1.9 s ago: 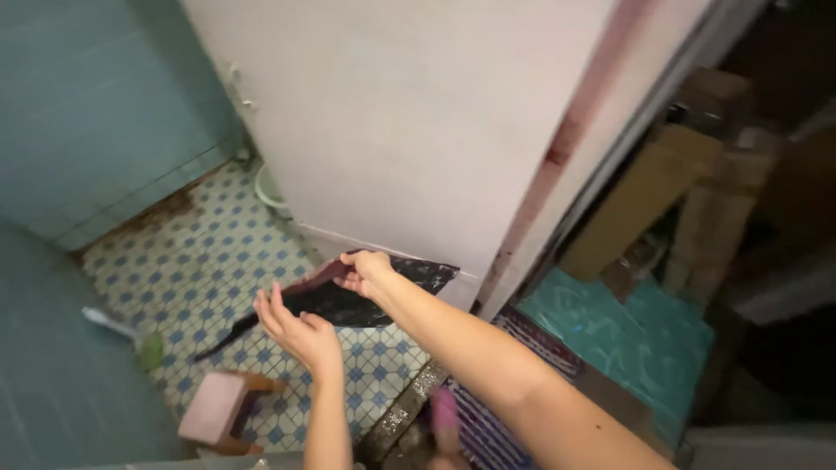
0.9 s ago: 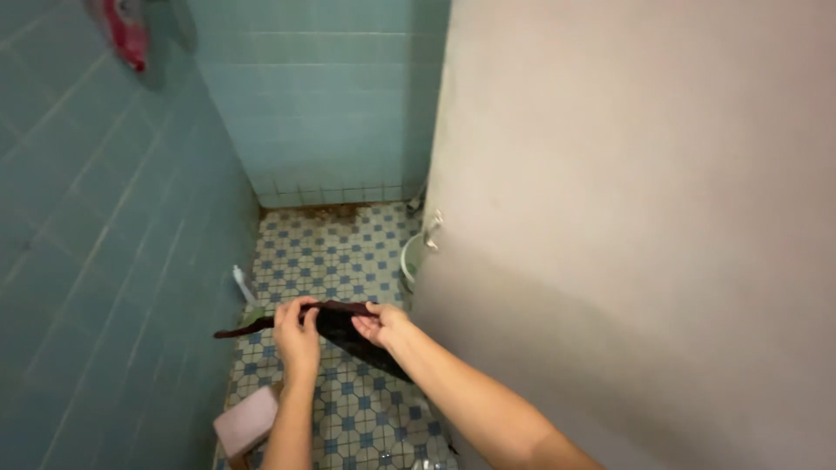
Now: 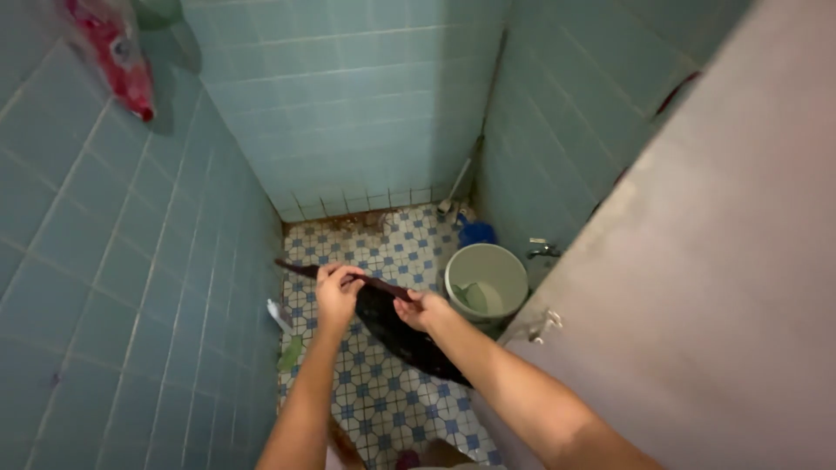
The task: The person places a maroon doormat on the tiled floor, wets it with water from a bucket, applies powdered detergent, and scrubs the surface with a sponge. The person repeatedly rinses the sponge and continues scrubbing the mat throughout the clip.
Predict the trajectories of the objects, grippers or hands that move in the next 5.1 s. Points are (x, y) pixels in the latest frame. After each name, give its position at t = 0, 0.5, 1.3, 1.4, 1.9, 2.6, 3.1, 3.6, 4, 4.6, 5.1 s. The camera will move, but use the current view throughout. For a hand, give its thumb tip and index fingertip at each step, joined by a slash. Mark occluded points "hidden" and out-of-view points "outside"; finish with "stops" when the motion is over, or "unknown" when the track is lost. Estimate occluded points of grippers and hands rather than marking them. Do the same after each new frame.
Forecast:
maroon patterned doormat: (383, 317) (388, 270) (380, 257) (381, 248) (390, 224) (400, 224) (413, 216) (408, 212) (400, 220) (402, 217) (395, 208)
left hand: (360, 279)/(359, 273) (349, 213)/(347, 242) (366, 184)/(362, 181) (368, 176)/(369, 177) (372, 163)/(373, 156) (364, 138)/(368, 134) (368, 161)/(369, 158) (371, 149)/(373, 145) (364, 150)/(365, 147) (363, 147)/(365, 144) (358, 152)/(357, 148)
right hand: (410, 289)/(405, 290) (400, 256)/(397, 256) (385, 226)/(383, 225) (383, 219)/(379, 220) (407, 198)/(418, 183) (410, 177)/(424, 182) (410, 156)/(416, 160) (411, 177)/(415, 177) (416, 180)/(418, 180) (415, 191)/(422, 186) (395, 172)/(398, 171)

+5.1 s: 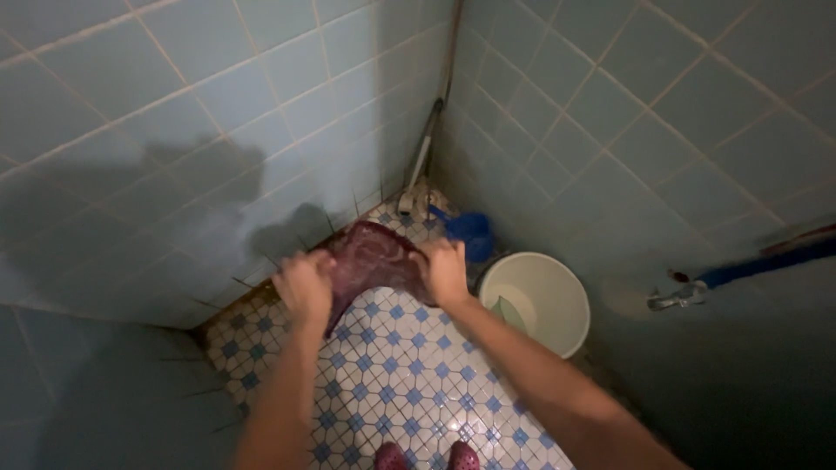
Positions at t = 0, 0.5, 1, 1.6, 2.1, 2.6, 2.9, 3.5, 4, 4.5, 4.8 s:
maroon patterned doormat: (374, 261) (376, 264) (401, 278) (411, 317) (394, 328) stops
metal tap handle: (681, 298) (681, 298) (681, 298) (681, 298) (681, 298) (681, 298) (681, 298) (715, 309) (715, 310) (724, 310) (725, 312)
left hand: (330, 258)/(324, 251) (328, 282)/(332, 267) (335, 265)/(328, 257) (366, 330)/(359, 320) (360, 304)/(354, 289) (400, 319)/(397, 319) (442, 317)/(437, 323) (613, 316)/(614, 312) (637, 307)/(639, 304) stops
right hand: (412, 267)/(413, 259) (416, 243)/(421, 240) (441, 242)/(441, 236) (453, 281)/(468, 276) (450, 275)/(450, 264) (470, 309)/(472, 306) (544, 295)/(550, 295) (699, 301)/(735, 301) (707, 314)/(735, 299) stops

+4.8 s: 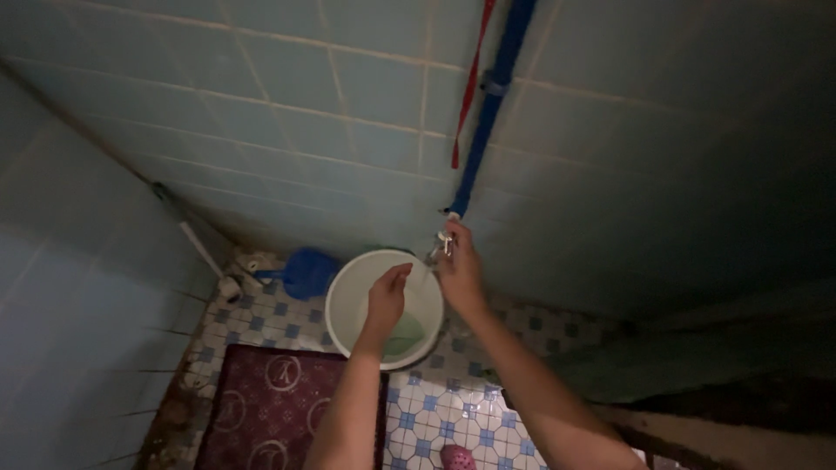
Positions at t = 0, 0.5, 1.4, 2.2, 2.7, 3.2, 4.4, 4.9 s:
translucent green water dipper: (404, 334) (404, 334) (404, 334) (404, 334) (404, 334) (404, 334) (375, 324) (386, 302)
metal tap handle: (445, 243) (449, 247) (443, 247) (426, 243) (426, 243) (426, 243) hidden hidden
left hand: (404, 273)/(408, 264) (391, 278)/(395, 267) (362, 330)/(370, 319) (342, 347)/(351, 340) (315, 377)/(323, 374) (330, 337)/(335, 331) (342, 323)/(346, 318) (343, 324)/(347, 320)
right hand: (445, 252)/(450, 225) (443, 256)/(449, 229) (436, 256)/(444, 231) (432, 274)/(429, 272) (401, 315)/(399, 314) (404, 287)/(400, 286) (373, 329)/(379, 327) (385, 317)/(390, 313)

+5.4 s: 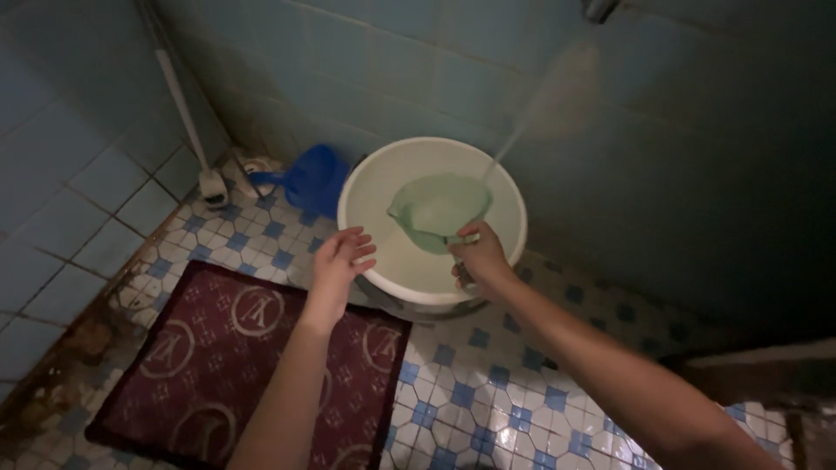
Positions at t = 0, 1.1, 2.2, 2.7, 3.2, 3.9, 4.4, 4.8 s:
translucent green water dipper: (441, 211) (368, 225) (236, 246) (228, 258) (213, 269) (453, 250) (457, 240) (456, 231)
left hand: (353, 236)/(362, 230) (336, 283)/(341, 274) (260, 308)/(264, 304) (258, 305)/(263, 292) (247, 307)/(259, 298) (303, 298)/(302, 295) (323, 290)/(325, 289) (334, 292)/(335, 292)
right hand: (449, 244)/(461, 233) (419, 298)/(429, 270) (324, 313)/(308, 284) (330, 321)/(316, 286) (333, 322)/(315, 290) (471, 272)/(467, 274) (475, 273)/(470, 274) (477, 276)/(478, 264)

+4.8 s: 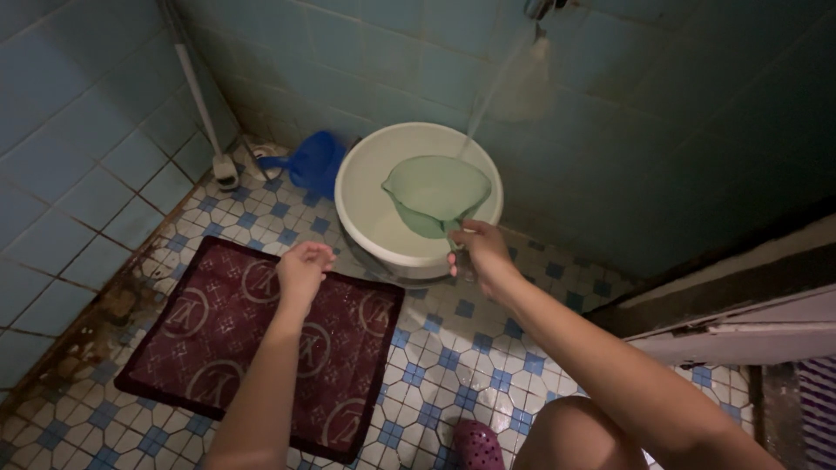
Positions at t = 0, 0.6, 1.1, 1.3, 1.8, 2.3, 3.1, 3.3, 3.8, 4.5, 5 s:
translucent green water dipper: (436, 193) (436, 191) (434, 193) (431, 190) (364, 181) (250, 198) (389, 180) (394, 215) (408, 230) (425, 210) (425, 210)
left hand: (329, 251)/(329, 251) (324, 253)/(326, 250) (325, 253)/(325, 250) (323, 254)/(324, 252) (311, 265)/(324, 255) (268, 266)/(275, 255) (257, 245)/(263, 235) (269, 238)/(279, 230) (300, 228)/(301, 228) (82, 192)/(111, 195) outside
right hand: (454, 232)/(457, 224) (455, 234)/(459, 223) (454, 235)/(458, 224) (452, 237)/(457, 223) (409, 259)/(404, 216) (339, 270)/(312, 232) (397, 215)/(406, 208) (415, 208)/(412, 213) (421, 217)/(422, 225) (264, 148)/(266, 159) outside

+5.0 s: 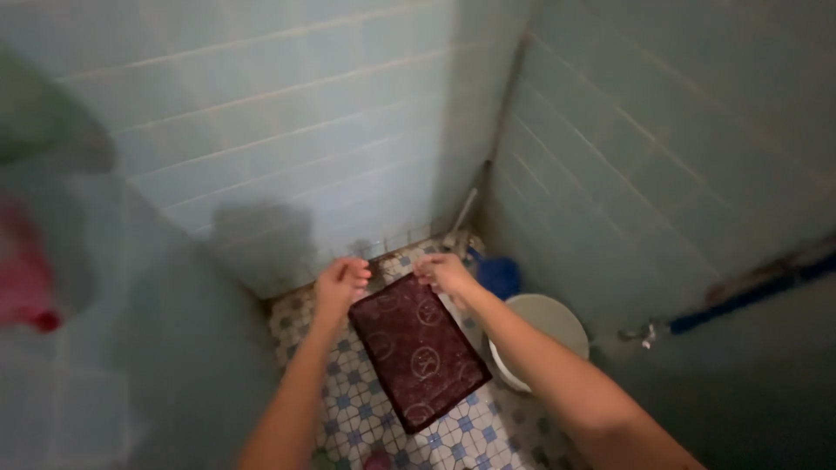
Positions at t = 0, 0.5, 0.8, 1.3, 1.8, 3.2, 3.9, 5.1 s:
clear plastic bag with pink detergent packet: (18, 268) (18, 268) (18, 268) outside outside (265, 312) (328, 333) (367, 349)
left hand: (355, 262)/(363, 265) (204, 264)/(218, 261) (56, 311)/(71, 307) outside outside (236, 346)/(229, 341) (298, 350)/(282, 356) (344, 346)/(339, 341)
right hand: (421, 266)/(416, 269) (321, 207)/(310, 217) (204, 198)/(196, 211) outside outside (277, 215)/(269, 214) (342, 288)/(330, 271) (382, 333)/(382, 332)

